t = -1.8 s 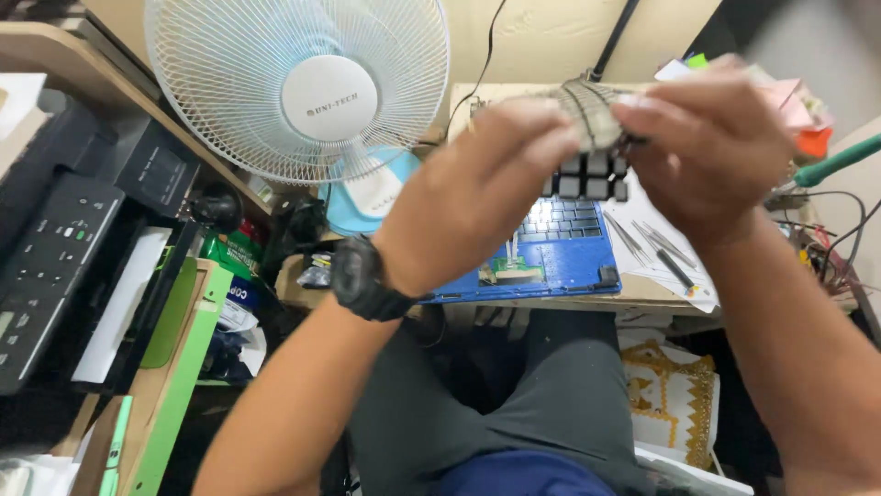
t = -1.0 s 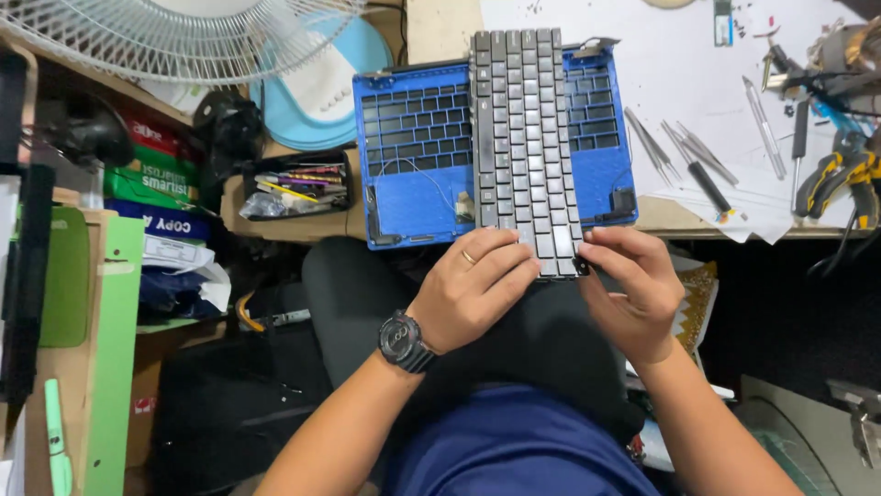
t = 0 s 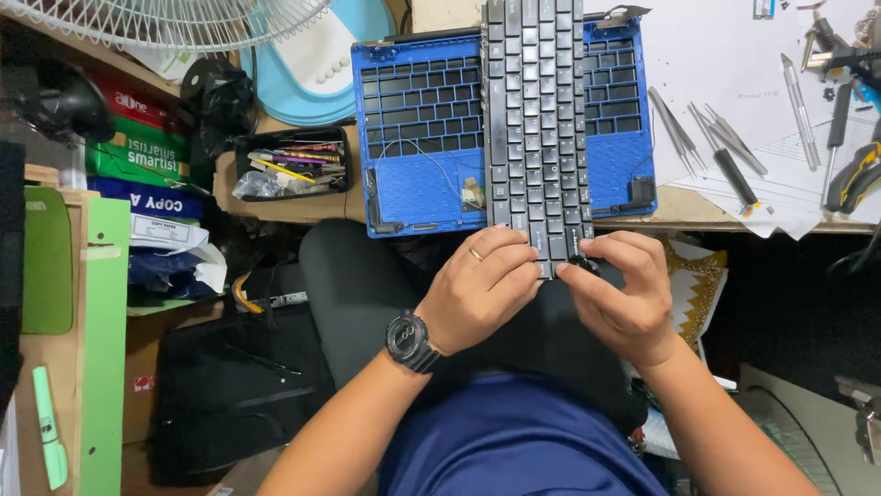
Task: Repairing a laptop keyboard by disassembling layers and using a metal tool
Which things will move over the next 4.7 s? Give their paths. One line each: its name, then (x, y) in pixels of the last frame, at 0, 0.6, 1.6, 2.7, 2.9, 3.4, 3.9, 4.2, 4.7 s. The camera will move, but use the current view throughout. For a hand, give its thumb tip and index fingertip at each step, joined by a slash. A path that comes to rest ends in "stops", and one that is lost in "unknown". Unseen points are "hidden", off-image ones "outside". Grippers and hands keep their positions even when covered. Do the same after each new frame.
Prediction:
black laptop keyboard with peel-back backing sheet: (537, 138) (537, 139) (542, 139) (548, 136) (550, 135) (550, 138) (549, 141) (553, 144) (560, 142)
left hand: (545, 275)/(537, 268) (553, 278)/(543, 272) (563, 277)/(553, 273) (570, 264)/(577, 260) (570, 262)/(576, 258) (569, 264)/(573, 262) (571, 268)/(574, 268) (574, 279)/(582, 274) (555, 266)/(564, 236)
right hand: (573, 268)/(560, 270) (584, 256)/(568, 251) (588, 258)/(579, 263) (601, 253)/(606, 242) (606, 251)/(603, 253) (600, 256)/(588, 258) (603, 247)/(587, 242) (615, 234)/(595, 224) (627, 227)/(603, 219)

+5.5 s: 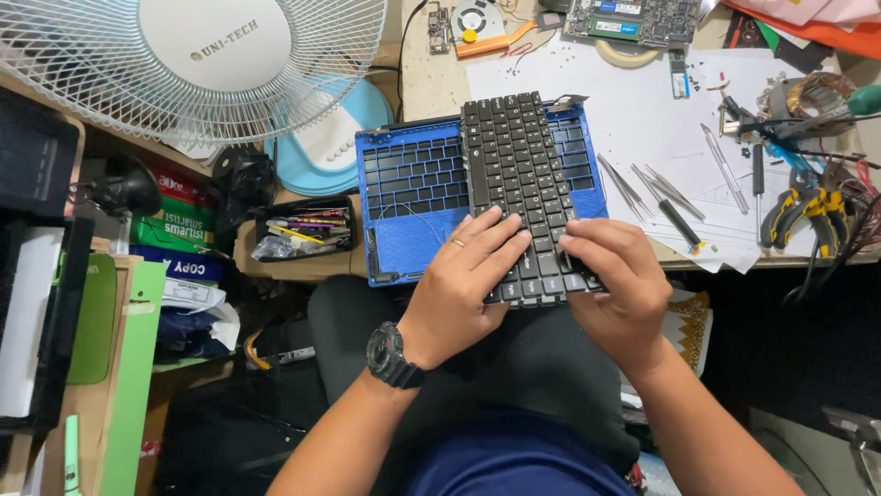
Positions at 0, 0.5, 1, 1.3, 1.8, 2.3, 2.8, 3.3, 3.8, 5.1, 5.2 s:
black laptop keyboard with peel-back backing sheet: (520, 197) (502, 197) (502, 206) (505, 218) (485, 206) (537, 176) (485, 241) (487, 251) (515, 221) (509, 247) (513, 250)
left hand: (505, 283)/(530, 236) (478, 289)/(515, 250) (479, 297)/(497, 257) (474, 305)/(510, 280) (454, 294)/(447, 257) (487, 389)/(473, 268) (487, 233)/(494, 182) (500, 253)/(475, 182) (547, 310)/(480, 197) (492, 268)/(473, 187) (493, 266)/(480, 186)
right hand: (568, 249)/(562, 238) (536, 236)/(527, 195) (530, 253)/(511, 218) (531, 201)/(515, 179) (506, 190)/(513, 201) (566, 190)/(557, 199) (514, 239)/(508, 256) (502, 241)/(501, 198) (539, 206)/(537, 205) (518, 213)/(538, 244) (526, 204)/(527, 231)

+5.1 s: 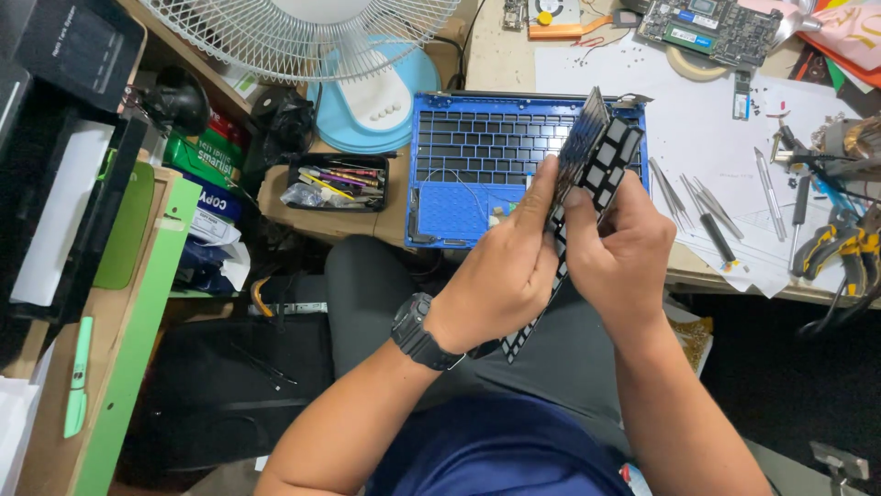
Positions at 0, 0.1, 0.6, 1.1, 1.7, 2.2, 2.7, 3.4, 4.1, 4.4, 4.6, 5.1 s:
black laptop keyboard with peel-back backing sheet: (567, 220) (570, 224) (556, 230) (541, 252) (488, 232) (465, 237) (533, 132) (617, 161) (601, 203) (576, 227) (573, 220) (548, 216)
left hand: (545, 239)/(548, 153) (546, 237)/(554, 154) (510, 181)/(539, 190) (543, 204)/(545, 173) (601, 260)/(606, 232) (579, 300)/(525, 206) (503, 209)/(523, 178) (566, 262)/(532, 190) (566, 276)/(512, 193) (531, 252)/(536, 230) (527, 252)/(538, 232) (500, 241)/(511, 238)
right hand: (581, 190)/(595, 223) (591, 182)/(585, 209) (629, 186)/(616, 181) (569, 211)/(679, 144) (612, 230)/(598, 223) (592, 242)/(590, 232) (568, 241)/(575, 251) (587, 202)/(592, 191) (581, 202)/(596, 188) (573, 226)/(589, 209) (579, 227)/(592, 205) (595, 224)/(583, 210)

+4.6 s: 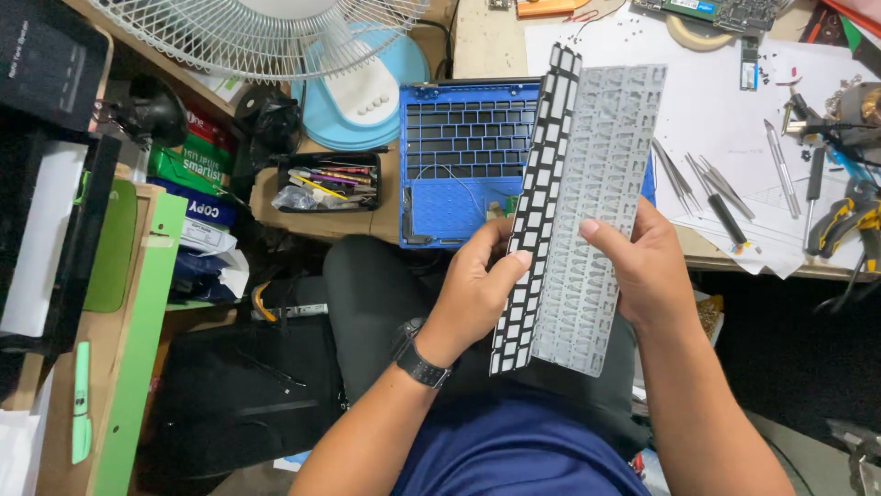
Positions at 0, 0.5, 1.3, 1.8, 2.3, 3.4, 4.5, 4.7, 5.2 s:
black laptop keyboard with peel-back backing sheet: (574, 214) (547, 210) (520, 200) (474, 191) (505, 187) (535, 195) (522, 221) stops
left hand: (527, 251)/(538, 228) (498, 240)/(509, 235) (469, 227)/(478, 197) (442, 223)/(512, 200) (454, 217)/(475, 218) (480, 256)/(494, 242) (507, 249)/(494, 233) (507, 245)/(493, 231) (513, 247)/(500, 234)
right hand: (581, 220)/(593, 196) (597, 215)/(585, 200) (580, 248)/(556, 216) (509, 278)/(508, 238) (566, 256)/(518, 217) (546, 247)/(544, 237) (544, 270)/(542, 262) stops

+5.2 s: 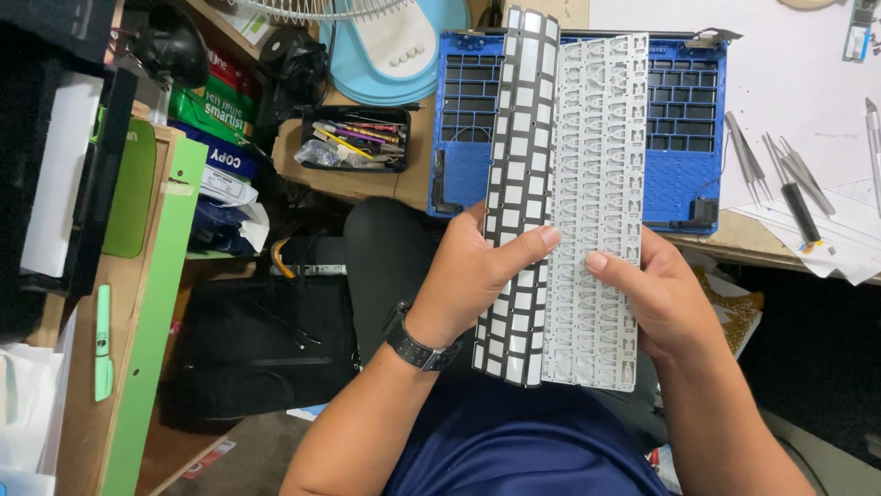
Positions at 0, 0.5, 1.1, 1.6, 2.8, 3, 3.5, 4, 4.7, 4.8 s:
black laptop keyboard with peel-back backing sheet: (569, 204) (572, 191) (568, 198) (564, 205) (551, 177) (549, 177) (557, 179) (577, 190) (585, 235) (586, 234)
metal tweezers: (807, 175) (807, 175) (807, 175) (807, 175) (807, 175) (806, 166) (850, 151) (679, 222) (635, 257) (636, 259)
left hand: (558, 225)/(543, 208) (553, 235)/(543, 203) (552, 227)/(542, 195) (555, 220)/(541, 198) (553, 197)/(534, 166) (551, 195)/(531, 168) (542, 191)/(536, 175) (559, 216)/(561, 189) (572, 241)/(574, 224) (572, 244)/(574, 223)
right hand: (590, 253)/(584, 235) (596, 255)/(592, 234) (592, 251)/(585, 231) (594, 246)/(587, 230) (826, 179)/(819, 162) (801, 178)/(806, 162) (845, 168)/(847, 156) (664, 224)/(666, 209) (606, 261)/(612, 244) (608, 261)/(612, 247)

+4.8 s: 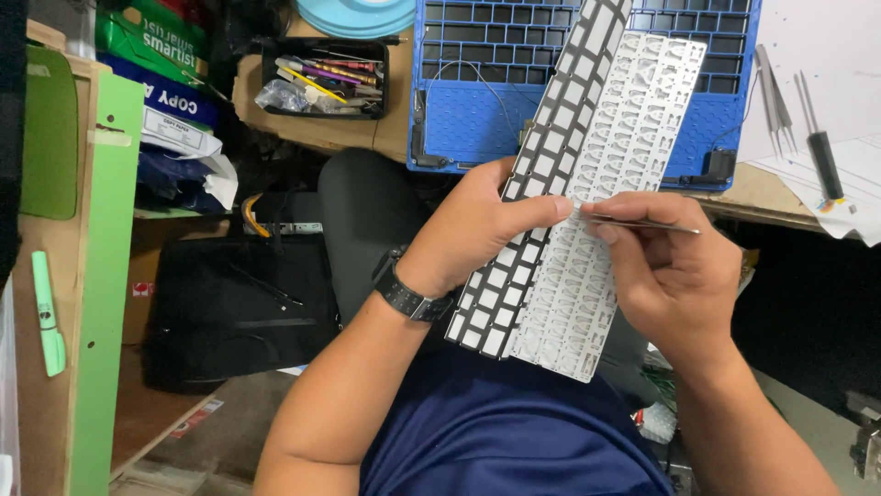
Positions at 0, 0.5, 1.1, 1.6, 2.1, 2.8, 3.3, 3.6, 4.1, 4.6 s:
black laptop keyboard with peel-back backing sheet: (584, 193) (587, 187) (583, 189) (578, 186) (571, 184) (575, 186) (572, 186) (572, 186) (571, 184) (566, 182)
metal tweezers: (640, 223) (639, 227) (637, 231) (629, 235) (620, 228) (620, 223) (620, 219) (617, 217) (612, 219) (619, 206)
left hand: (567, 204)/(570, 180) (569, 208)/(574, 176) (569, 208)/(572, 178) (567, 208)/(565, 180) (562, 206)/(550, 180) stops
right hand: (606, 224)/(612, 208) (604, 228)/(611, 214) (603, 232)/(607, 220) (598, 228)/(599, 221) (592, 223)/(598, 220) (593, 221)/(600, 215) (594, 218)/(599, 212) (592, 215)/(598, 209) (590, 216)/(595, 212) (594, 208)/(603, 203)

